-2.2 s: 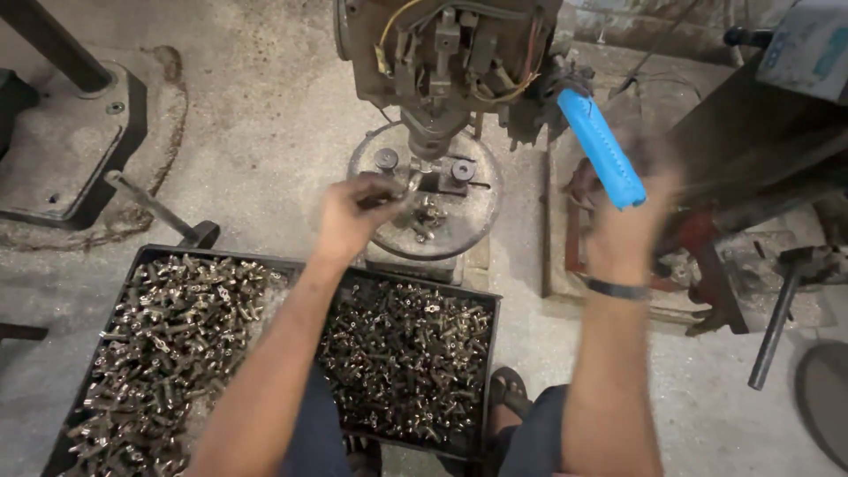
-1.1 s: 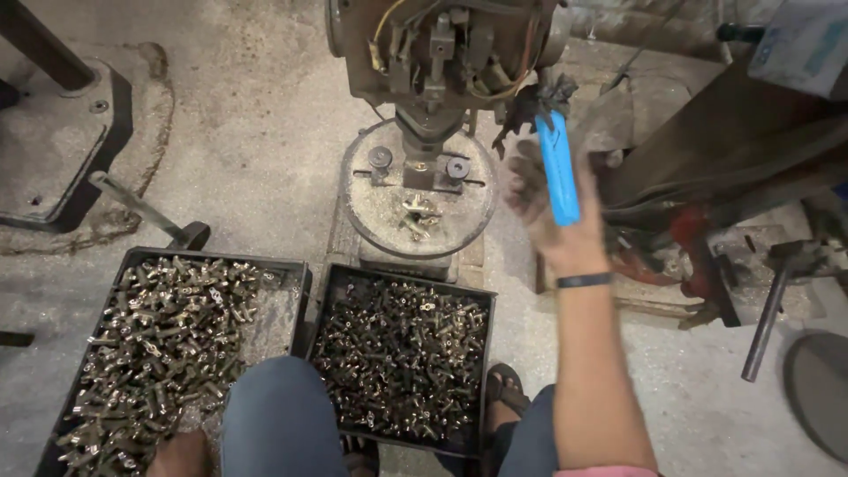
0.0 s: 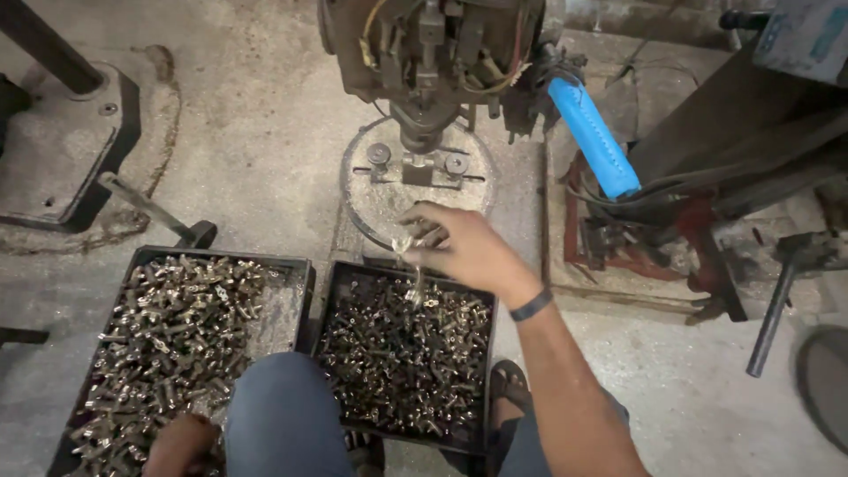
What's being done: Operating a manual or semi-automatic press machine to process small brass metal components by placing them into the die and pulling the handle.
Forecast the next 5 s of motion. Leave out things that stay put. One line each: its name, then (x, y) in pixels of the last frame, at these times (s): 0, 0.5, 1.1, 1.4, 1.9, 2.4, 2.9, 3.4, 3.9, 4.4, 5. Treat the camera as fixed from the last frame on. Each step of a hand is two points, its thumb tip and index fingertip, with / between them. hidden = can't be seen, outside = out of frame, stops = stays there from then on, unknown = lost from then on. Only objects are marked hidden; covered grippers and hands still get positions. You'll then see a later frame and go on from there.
press handle with blue grip: (592, 138) (596, 138) (599, 138) (557, 143) (549, 141) (600, 142) (599, 139) (566, 139) (544, 138) (604, 135) (604, 135)
small brass component: hidden (396, 195) (420, 157) (426, 162) (426, 162) (426, 168) (423, 204) stops
small brass component: hidden hidden hidden hidden hidden hidden (411, 173) (427, 160) (427, 160) (429, 162) (441, 202)
left hand: (211, 423)/(207, 430) (383, 216)/(380, 202) (416, 172)/(398, 170) (301, 247)/(294, 241) (221, 445)/(212, 433) (218, 412)/(198, 405) (401, 198)/(397, 181) (333, 222)/(321, 219) unknown
right hand: (408, 253)/(406, 214) (593, 147)/(594, 137) (671, 129)/(683, 117) (521, 164)/(542, 149) (523, 149)/(517, 137) (429, 178)/(438, 166) (618, 126)/(617, 135) (534, 151)/(567, 121) (519, 149)/(521, 139) (436, 176)/(444, 164) (695, 102)/(698, 97)

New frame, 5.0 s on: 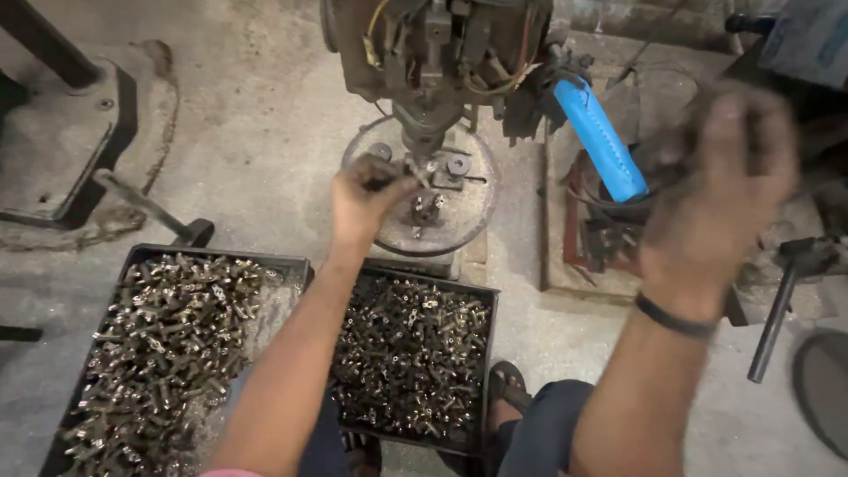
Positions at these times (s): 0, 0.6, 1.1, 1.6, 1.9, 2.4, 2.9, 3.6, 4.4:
press handle with blue grip: (600, 139) (586, 132) (602, 119) (578, 131) (547, 142) (575, 162) (575, 162) (646, 81) (608, 124)
small brass component: (417, 172) (431, 185) (426, 174) (420, 164) (420, 164) (420, 164) (433, 198) hidden hidden
left hand: (412, 185)/(404, 173) (461, 232)/(469, 207) (419, 201)/(416, 184) (363, 205)/(351, 204) (223, 395)/(222, 391) (191, 443)/(188, 438) (211, 358)/(202, 350) (419, 190)/(402, 180) (390, 181)/(380, 184)
right hand: (698, 107)/(701, 102) (617, 115)/(628, 67) (599, 116)/(621, 79) (553, 141)/(587, 106) (520, 150)/(545, 127) (506, 163)/(482, 161) (438, 213)/(447, 203) (770, 111)/(772, 66) (650, 129)/(702, 76)

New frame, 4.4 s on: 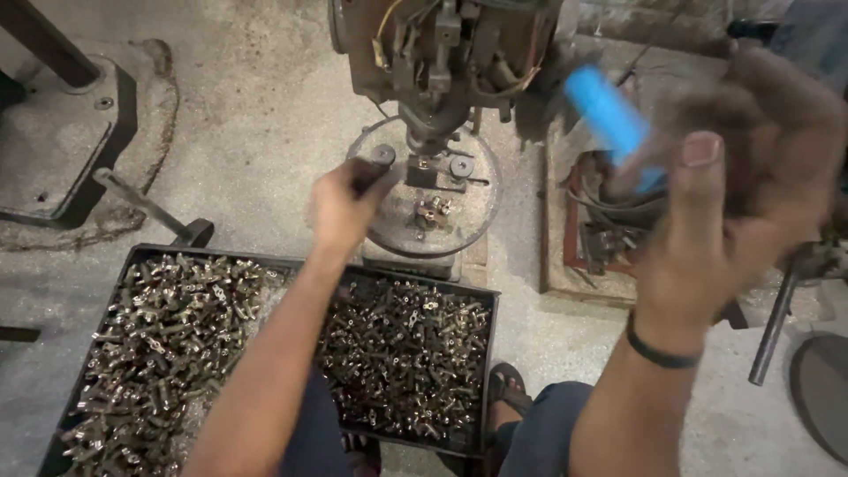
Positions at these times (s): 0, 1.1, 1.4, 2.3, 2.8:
press handle with blue grip: (613, 123) (604, 165) (604, 165) (604, 165) (557, 138)
left hand: (389, 178)/(379, 182) (173, 440)/(165, 440) (195, 432)/(182, 428) (403, 166)/(403, 157) (235, 318)/(215, 310)
right hand: (656, 129)/(709, 75) (480, 179)/(474, 169) (432, 185)/(446, 177) (733, 112)/(736, 108) (520, 149)/(549, 119)

